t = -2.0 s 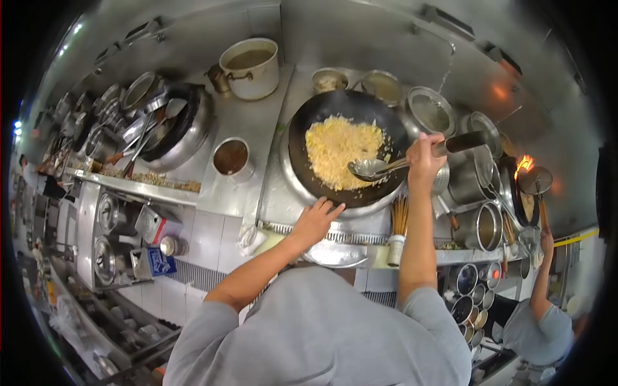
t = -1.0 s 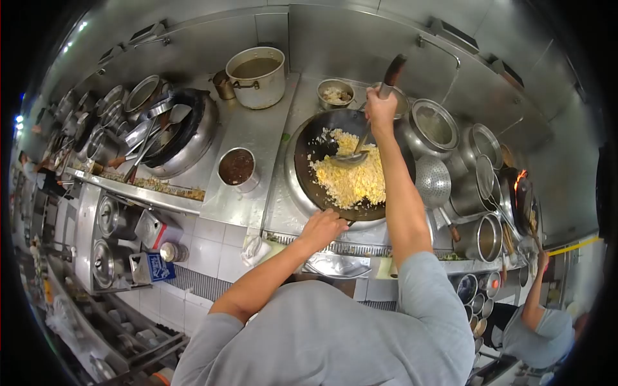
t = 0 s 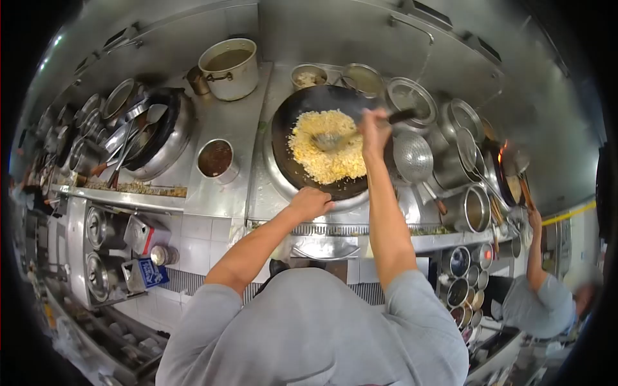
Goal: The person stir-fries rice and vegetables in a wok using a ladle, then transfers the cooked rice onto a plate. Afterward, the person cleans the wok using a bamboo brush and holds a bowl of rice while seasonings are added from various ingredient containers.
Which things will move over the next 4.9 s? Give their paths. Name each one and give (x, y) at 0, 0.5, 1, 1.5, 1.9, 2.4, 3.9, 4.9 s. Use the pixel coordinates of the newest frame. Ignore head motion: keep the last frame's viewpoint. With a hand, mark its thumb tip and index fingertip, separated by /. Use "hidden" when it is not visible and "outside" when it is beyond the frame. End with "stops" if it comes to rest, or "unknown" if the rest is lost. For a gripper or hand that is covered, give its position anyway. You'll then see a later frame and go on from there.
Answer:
black wok: (331, 143) (316, 168) (323, 152) (322, 158) (323, 161) (318, 165) (334, 143) (325, 155)
long steel ladle with wooden handle: (359, 130) (376, 139) (367, 170) (358, 149) (380, 158) (386, 174) (375, 182) (358, 194)
left hand: (333, 203)/(323, 203) (314, 238)/(303, 236) (323, 222)/(312, 222) (319, 238)/(308, 238) (319, 241)/(308, 240) (310, 237)/(302, 232) (328, 201)/(319, 202) (333, 226)/(320, 228)
right hand: (371, 103)/(373, 115) (387, 115)/(391, 131) (380, 141)/(385, 154) (374, 128)/(379, 139) (398, 138)/(403, 149) (403, 184)/(404, 180) (396, 212)/(385, 188) (375, 239)/(379, 218)

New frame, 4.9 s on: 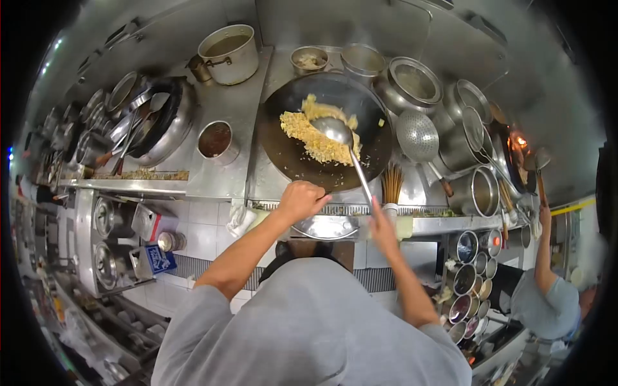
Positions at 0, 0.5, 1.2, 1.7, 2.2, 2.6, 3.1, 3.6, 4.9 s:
black wok: (324, 132) (330, 194) (321, 199) stops
long steel ladle with wooden handle: (358, 172) (360, 200) (361, 278) (371, 286) (371, 286) (371, 286) (371, 286) (371, 286) hidden
small steel vegetable bowl: hidden hidden outside outside outside outside (344, 250) (422, 328) outside
left hand: (327, 201)/(314, 203) (310, 280)/(298, 278) (332, 305)/(333, 296) (324, 366)/(331, 365) (328, 362)/(332, 362) (267, 301)/(267, 300) (251, 289)/(252, 289) (257, 284)/(258, 284) (318, 324)/(316, 319)
right hand: (374, 216)/(378, 194) (354, 252)/(363, 229) (376, 341)/(389, 335) outside outside outside (367, 271)/(343, 264) (402, 336)/(407, 332) outside

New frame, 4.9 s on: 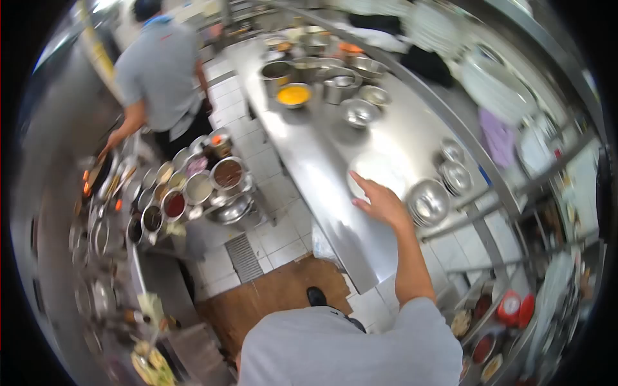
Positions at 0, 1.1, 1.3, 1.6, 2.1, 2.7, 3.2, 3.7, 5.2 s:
black wok: (147, 363) (150, 372) (140, 377) (126, 377) (122, 369) stops
long steel ladle with wooden handle: hidden (151, 362) (133, 363) (123, 361) (115, 356) (115, 367) (121, 370) (116, 358) (108, 376)
white cloth: outside outside outside outside outside outside outside (146, 374) (148, 384)
left hand: (248, 338)/(249, 339) (168, 369)/(171, 374) (152, 378)/(156, 383) (131, 375)/(134, 379) outside outside outside (138, 378)/(139, 374) (141, 385)/outside
right hand: (354, 202)/(351, 172) (164, 349)/(155, 343) (146, 348)/(133, 350) (139, 356)/(131, 353) (120, 342)/(114, 343) (120, 363)/(114, 358) (119, 354)/(113, 360) (121, 345)/(112, 346) (102, 373)/(105, 370)

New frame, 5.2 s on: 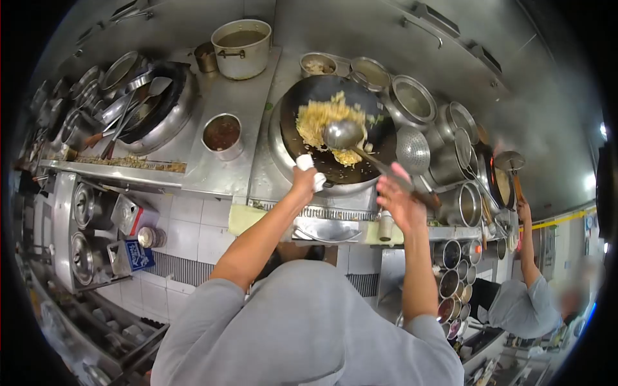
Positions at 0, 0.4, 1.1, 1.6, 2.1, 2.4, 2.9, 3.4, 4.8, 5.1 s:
long steel ladle with wooden handle: (379, 165) (393, 98) (366, 80) (396, 110) (395, 137) (384, 129) (372, 103) (362, 80) (385, 123) (376, 144)
white cloth: (311, 172) (244, 225) (235, 265) (232, 285) (228, 276) (226, 280) (223, 277) (213, 274) (301, 196) (309, 184)
left hand: (315, 166)/(312, 162) (248, 214)/(252, 212) (255, 310)/(248, 309) (241, 285)/(236, 282) (236, 274)/(232, 271) (232, 277)/(229, 272) (229, 274)/(226, 270) (218, 265)/(215, 263) (309, 189)/(309, 183) (311, 186)/(310, 180)
right hand: (397, 177)/(387, 164) (388, 59)/(392, 71) (360, 52)/(364, 59) (385, 87)/(390, 96) (405, 110)/(408, 123) (398, 107)/(401, 118) (380, 76)/(384, 90) (359, 56)/(362, 64) (394, 104)/(397, 117) (391, 120)/(394, 132)

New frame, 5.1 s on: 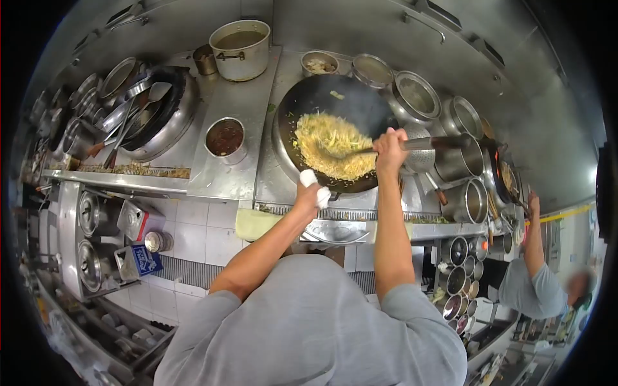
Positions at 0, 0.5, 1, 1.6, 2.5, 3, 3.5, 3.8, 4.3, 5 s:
black wok: (339, 133) (329, 151) (328, 152) (345, 128) (345, 125) (345, 125) (345, 125) (345, 125) (350, 125) (343, 140)
long steel ladle with wooden handle: (382, 147) (408, 144) (418, 149) (364, 172) (369, 153) (358, 165) (364, 161) (369, 161) (360, 144) (385, 170)
white cloth: (315, 187) (296, 221) (301, 214) (318, 177) (244, 223) (241, 226) (238, 224) (241, 224) (315, 170) (313, 201)
left hand: (318, 190)/(316, 183) (313, 207)/(311, 195) (311, 203)/(312, 192) (319, 166)/(321, 168) (247, 213)/(243, 209) (243, 216)/(239, 213) (240, 216)/(239, 214) (242, 215)/(240, 212) (311, 156)/(318, 161) (319, 195)/(318, 190)
right hand: (397, 122)/(401, 135) (418, 126)/(421, 139) (433, 131)/(435, 141) (373, 168)/(360, 166) (371, 176)/(376, 158) (360, 179)/(362, 165) (366, 179)/(370, 162) (372, 181)/(376, 163) (374, 174)/(373, 150) (401, 206)/(396, 182)

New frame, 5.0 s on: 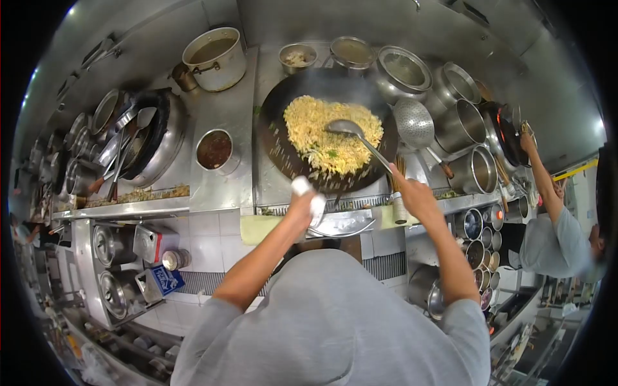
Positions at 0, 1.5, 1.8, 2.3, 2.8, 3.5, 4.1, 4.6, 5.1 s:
black wok: (327, 131) (329, 115) (330, 116) (334, 123) (329, 127) (345, 134) (341, 148) (447, 283) (436, 382)
long steel ladle with wooden handle: (377, 154) (363, 150) (354, 132) (373, 170) (377, 176) (390, 180) (368, 223) (416, 344) outside
white cloth: (309, 198) (312, 168) (308, 166) (314, 173) (311, 176) (312, 209) (306, 216) (375, 297) (412, 359)
left hand: (314, 191)/(312, 186) (314, 158)/(313, 158) (313, 157)/(313, 157) (317, 165)/(318, 165) (312, 170)/(312, 169) (315, 208)/(305, 192) (312, 213)/(312, 207) (381, 299)/(384, 292) (415, 363)/(415, 361)
right hand: (400, 190)/(390, 165) (366, 170)/(374, 151) (354, 149)/(359, 129) (398, 202)/(393, 174) (407, 209)/(402, 178) (383, 199)/(385, 189) (374, 247)/(368, 234) (404, 365)/(408, 349) outside

